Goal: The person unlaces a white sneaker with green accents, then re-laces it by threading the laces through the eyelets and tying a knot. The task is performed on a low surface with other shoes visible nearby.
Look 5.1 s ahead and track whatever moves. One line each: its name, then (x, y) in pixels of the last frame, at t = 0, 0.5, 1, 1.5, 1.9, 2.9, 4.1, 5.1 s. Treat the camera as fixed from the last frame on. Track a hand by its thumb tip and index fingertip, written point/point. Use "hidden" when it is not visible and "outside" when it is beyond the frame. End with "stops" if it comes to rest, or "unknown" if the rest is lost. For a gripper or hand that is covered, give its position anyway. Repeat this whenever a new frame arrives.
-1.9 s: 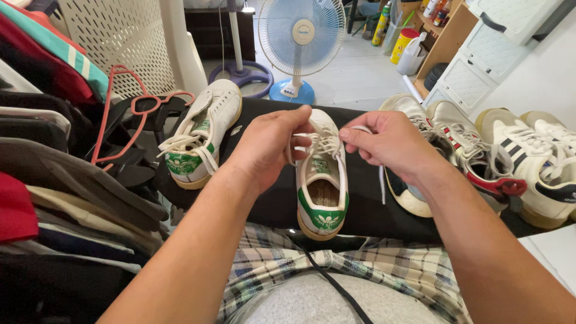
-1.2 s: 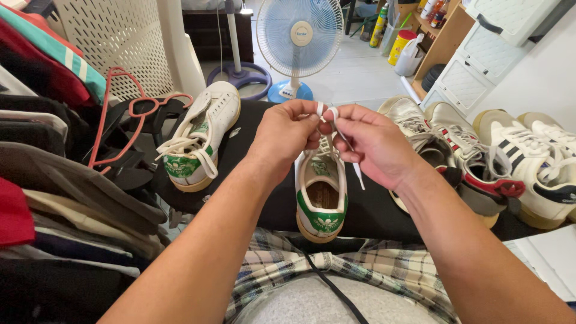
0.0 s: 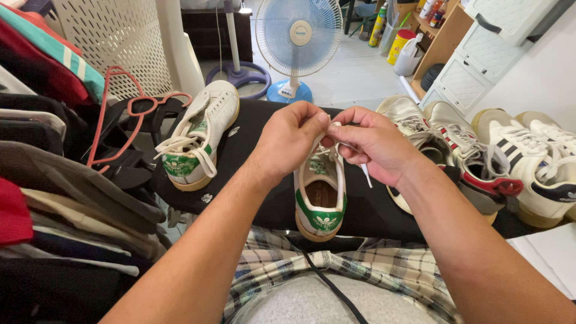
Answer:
white sneaker with green heel: (320, 182) (320, 179) (322, 178) (322, 182) (322, 178) (321, 172) (277, 144) (271, 148)
left hand: (327, 115)/(328, 123) (317, 123)/(315, 127) (324, 136)/(318, 113) (327, 134)/(327, 128) (319, 136)/(306, 141) (304, 165)/(300, 158) (265, 138)/(264, 125) (342, 222)/(367, 180)
right hand: (336, 127)/(336, 126) (323, 138)/(331, 132) (335, 127)/(344, 125) (345, 128)/(354, 132) (355, 123)/(353, 126) (344, 169)/(340, 139) (287, 149)/(286, 121) (311, 118)/(320, 104)

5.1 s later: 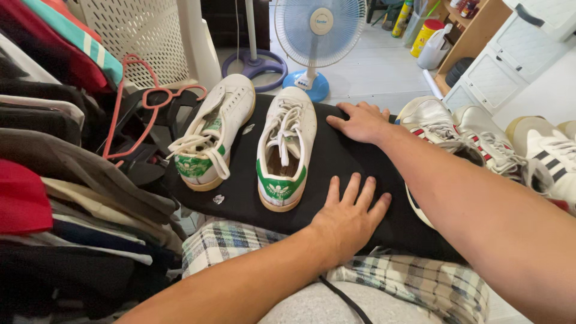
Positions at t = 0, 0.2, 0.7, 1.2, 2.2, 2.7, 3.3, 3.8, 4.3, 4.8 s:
white sneaker with green heel: (285, 148) (285, 148) (285, 148) (285, 127) (239, 146) (217, 146) (219, 136) (197, 136) (206, 142) (206, 142)
white sneaker with worn green heel: (213, 131) (213, 131) (213, 131) (213, 131) (183, 101) (307, 102) (305, 159) (327, 175) (336, 179) (337, 188)
white shoelace: (198, 148) (198, 148) (198, 148) (198, 148) (198, 148) (198, 148) (198, 148) (198, 148) (352, 212) (345, 196)
left hand: (356, 237)/(387, 195) (354, 244)/(387, 202) (360, 238)/(369, 220) (281, 181)/(276, 154) (187, 151)/(174, 129) (298, 154)/(291, 132) (236, 181)/(209, 163) (222, 165)/(196, 143) (338, 204)/(320, 209) (335, 142)/(324, 173)
right hand: (329, 120)/(339, 105) (328, 123)/(338, 107) (331, 126)/(343, 112) (305, 132)/(305, 130) (262, 141)/(267, 129) (339, 98)/(310, 107) (316, 158)/(312, 152) (349, 169)/(346, 165) (354, 181)/(368, 157) (339, 155)/(329, 140)

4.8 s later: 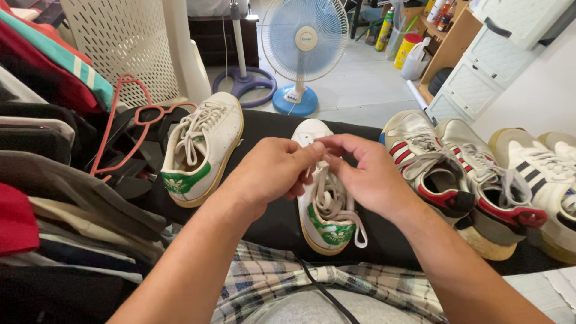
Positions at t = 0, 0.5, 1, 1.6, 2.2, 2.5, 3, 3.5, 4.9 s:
white shoelace: (333, 196) (326, 191) (354, 182) (321, 147) (360, 163) (362, 173) (351, 147) (326, 154) (320, 156)
left hand: (321, 145)/(312, 176) (253, 97)/(266, 110) (246, 106)/(245, 123) (264, 113)/(267, 125) (309, 144)/(302, 112) (327, 142)/(327, 142) (329, 143)/(331, 136) (248, 123)/(244, 130) (318, 151)/(328, 141)
right hand: (326, 159)/(316, 145) (303, 149)/(300, 151) (352, 139)/(353, 159) (374, 150)/(371, 157) (378, 138)/(372, 140) (378, 132)/(375, 129) (380, 120)/(378, 114) (453, 103)/(458, 100) (326, 151)/(320, 161)

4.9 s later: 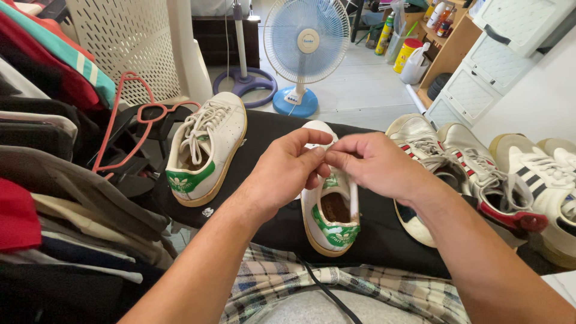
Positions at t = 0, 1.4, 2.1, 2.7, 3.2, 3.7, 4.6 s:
white shoelace: (326, 157) (352, 160) (343, 159) (337, 159) (338, 160) (335, 159) (341, 163)
left hand: (323, 152)/(334, 143) (312, 141)/(311, 128) (316, 159)/(319, 163) (307, 125)/(304, 126) (311, 127)/(311, 129) (314, 135)/(312, 133) (339, 147)/(317, 139)
right hand: (331, 153)/(324, 163) (348, 126)/(352, 103) (326, 114)/(318, 109) (333, 134)/(324, 130) (326, 147)/(320, 137) (322, 147)/(319, 139) (329, 149)/(330, 142)

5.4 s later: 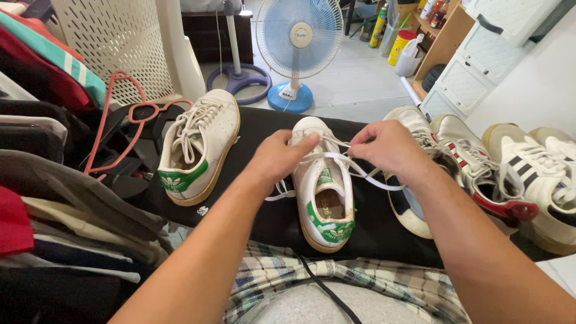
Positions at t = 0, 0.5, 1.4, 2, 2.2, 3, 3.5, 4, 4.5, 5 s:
white shoelace: (337, 155) (323, 151) (334, 140) (344, 148) (348, 142) (337, 142) (334, 141) (336, 141) (334, 145) (328, 139)
left hand: (315, 139)/(293, 137) (322, 152)/(307, 158) (274, 141)/(273, 160) (339, 98)/(343, 105) (321, 123)/(325, 120) (317, 131)/(322, 128) (317, 133)/(319, 132) (316, 135)/(324, 130) (326, 143)/(325, 133) (319, 135)/(315, 137)
right hand: (352, 152)/(355, 148) (325, 152)/(320, 156) (382, 104)/(397, 89) (335, 120)/(335, 125) (348, 116)/(348, 120) (340, 120)/(342, 121) (332, 128)/(336, 125) (333, 131)/(339, 125) (337, 131)/(339, 128) (329, 147)/(336, 131)

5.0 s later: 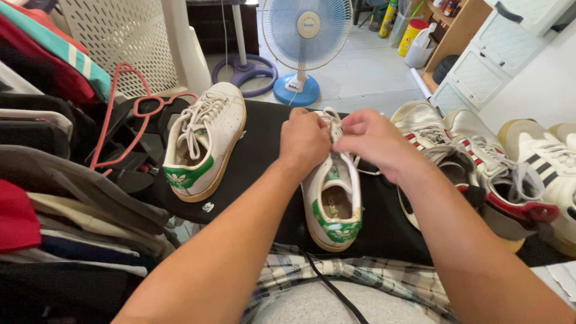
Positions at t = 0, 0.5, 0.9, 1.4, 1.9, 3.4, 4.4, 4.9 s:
white shoelace: (336, 133) (337, 132) (338, 132) (332, 134) (320, 139) (331, 135) (319, 143) (315, 147)
left hand: (327, 129)/(323, 132) (332, 120)/(328, 120) (331, 111)/(330, 108) (338, 147)/(294, 144) (321, 154)/(303, 118) (334, 143)/(332, 134) (324, 172)/(297, 133) (319, 171)/(304, 121)
right hand: (337, 142)/(344, 125) (340, 138)/(341, 130) (336, 126)/(336, 123) (333, 124)/(337, 125) (324, 145)/(332, 143) (341, 144)/(347, 134) (333, 144)/(338, 137) (330, 149)/(332, 142)

